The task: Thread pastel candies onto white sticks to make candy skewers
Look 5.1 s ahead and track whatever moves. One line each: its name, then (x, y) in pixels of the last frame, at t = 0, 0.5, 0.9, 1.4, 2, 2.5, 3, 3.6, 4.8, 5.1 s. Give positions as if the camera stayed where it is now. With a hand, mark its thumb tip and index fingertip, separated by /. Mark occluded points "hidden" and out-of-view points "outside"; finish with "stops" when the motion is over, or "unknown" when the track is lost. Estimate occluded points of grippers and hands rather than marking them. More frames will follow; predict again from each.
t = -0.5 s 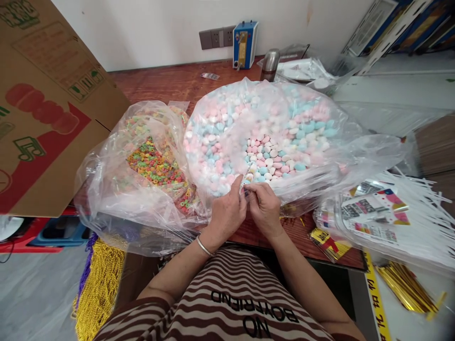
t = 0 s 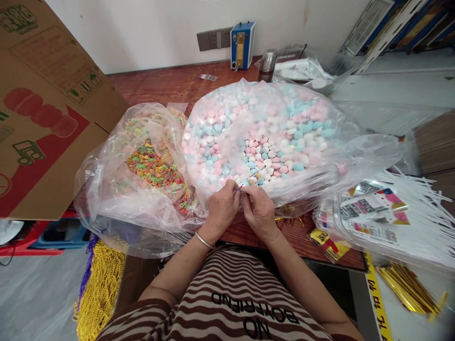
wrapped candy skewer: (247, 184) (238, 168) (257, 177) (250, 175) (230, 178) (239, 178) (254, 186) (266, 196) (236, 182) (242, 180)
left hand: (235, 191)/(235, 191) (233, 183)/(234, 187) (246, 201)/(252, 193) (240, 192)/(242, 182) (247, 194)/(246, 179) (248, 200)/(259, 198) (252, 205)/(250, 213) (267, 219)/(257, 227) (247, 202)/(251, 202) (248, 204)/(261, 206)
right hand: (246, 195)/(239, 192) (244, 197)/(242, 198) (248, 192)/(245, 199) (250, 198)/(247, 205) (247, 212)/(241, 210) (245, 212)/(242, 221) (259, 202)/(250, 194) (267, 198)/(252, 200) (245, 216)/(244, 228) (250, 215)/(246, 228)

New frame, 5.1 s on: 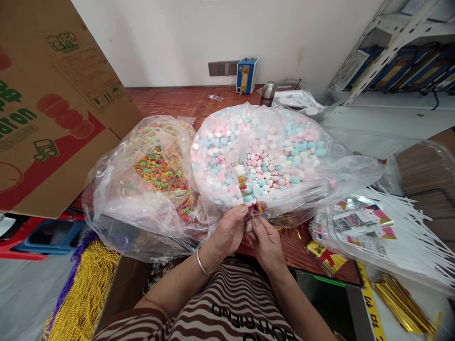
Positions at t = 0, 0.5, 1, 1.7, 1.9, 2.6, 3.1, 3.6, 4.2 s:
wrapped candy skewer: (245, 188) (242, 191) (243, 189) (240, 183) (243, 189) (247, 193) (242, 188) (240, 205) (240, 196)
left hand: (251, 208)/(262, 212) (252, 210)/(262, 214) (253, 213)/(261, 224) (250, 206)/(248, 206) (253, 210)/(250, 208) (252, 215)/(251, 211) (255, 207)/(250, 207) (257, 224)/(256, 220) (248, 216)/(246, 214)
right hand: (251, 221)/(247, 234) (250, 219)/(242, 223) (250, 225)/(245, 233) (257, 217)/(256, 213) (258, 213)/(255, 216) (250, 215)/(252, 223) (252, 218)/(248, 206) (259, 223)/(253, 221) (288, 244)/(282, 244)

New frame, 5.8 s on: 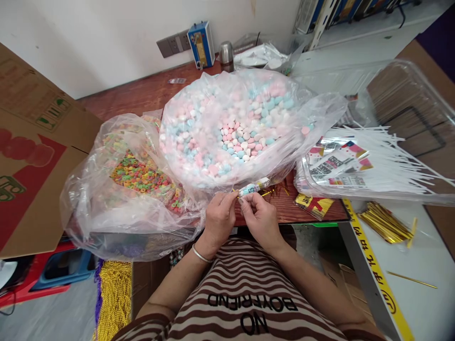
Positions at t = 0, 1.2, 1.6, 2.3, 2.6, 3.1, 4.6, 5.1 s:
wrapped candy skewer: (253, 188) (262, 203) (240, 220) (244, 208) (244, 199) (238, 208) hidden hidden
left hand: (233, 199)/(240, 193) (238, 201)/(238, 202) (232, 204)/(237, 196) (230, 212)/(249, 211) (243, 214)/(259, 218) (249, 222)/(229, 167) (135, 290)/(138, 286) (134, 227)/(132, 225)
right hand: (241, 200)/(241, 206) (244, 200)/(245, 206) (245, 200)/(248, 208) (255, 195)/(257, 204) (252, 210)/(254, 218) (243, 208)/(246, 214) (183, 269)/(186, 271) (227, 235)/(228, 240)

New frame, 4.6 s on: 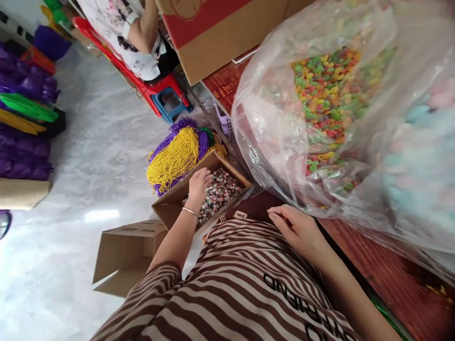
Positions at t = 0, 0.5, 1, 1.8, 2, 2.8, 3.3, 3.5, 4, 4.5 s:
left hand: (208, 169)/(208, 168) (340, 147)/(331, 140) outside outside/(434, 220) outside/(429, 225) outside outside outside outside outside
right hand: (272, 215)/(267, 216) (447, 306)/(411, 294) outside unknown

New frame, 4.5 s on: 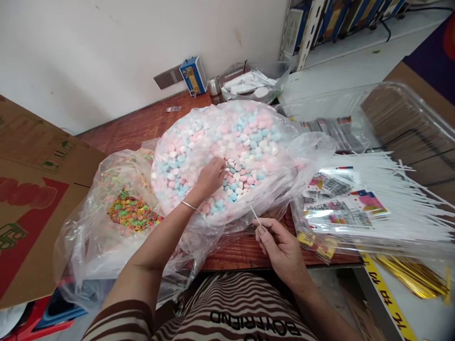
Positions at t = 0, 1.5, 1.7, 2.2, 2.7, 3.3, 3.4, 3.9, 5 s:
white stick: (261, 225) (244, 220) (241, 225) (240, 234) (231, 239) (179, 253) (174, 252) (165, 233) (157, 232)
pink pastel candy: hidden (228, 189) (225, 195) (223, 202) (219, 211) (167, 238) (164, 240) (157, 223) (148, 224)
green candy ring: hidden hidden hidden hidden hidden hidden hidden (142, 208) (146, 220)
left hand: (227, 170)/(227, 171) (228, 192)/(227, 184) (226, 198)/(225, 189) (225, 205)/(225, 194) (219, 212)/(221, 203) (138, 218)/(146, 212) (138, 213)/(146, 207) (141, 210)/(144, 208) (142, 219)/(146, 217)
right hand: (259, 228)/(252, 223) (242, 223)/(231, 205) (237, 224)/(227, 207) (234, 225)/(224, 208) (223, 223)/(225, 220) (166, 243)/(178, 249) (162, 244)/(174, 250) (159, 232)/(163, 236) (151, 228)/(153, 233)

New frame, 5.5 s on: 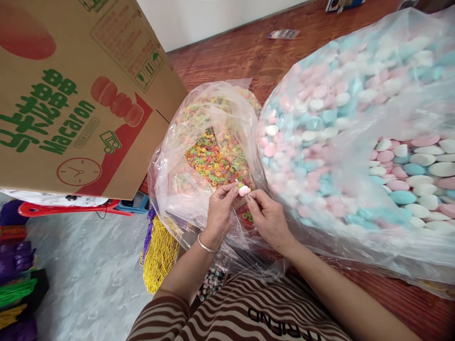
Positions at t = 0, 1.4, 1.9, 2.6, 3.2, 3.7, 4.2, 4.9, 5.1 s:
white stick: (253, 206) outside outside outside outside outside outside outside outside
pink pastel candy: (245, 191) outside outside outside outside outside outside outside (451, 233)
green candy ring: (241, 186) outside outside outside outside outside outside outside (444, 220)
white pastel candy: hidden hidden hidden (400, 140) (421, 147) outside (446, 191) (446, 204) (449, 212)
left hand: (239, 187)/(237, 185) (407, 143)/(415, 146) (381, 138)/(384, 143) (389, 139)/(398, 138) (419, 153)/(412, 148) outside/(448, 175) outside/(439, 181) (454, 215)/(446, 200) (454, 218)/(449, 208)
right hand: (248, 198)/(245, 203) outside outside outside/(448, 281) outside outside outside outside/(436, 270) outside/(420, 259)

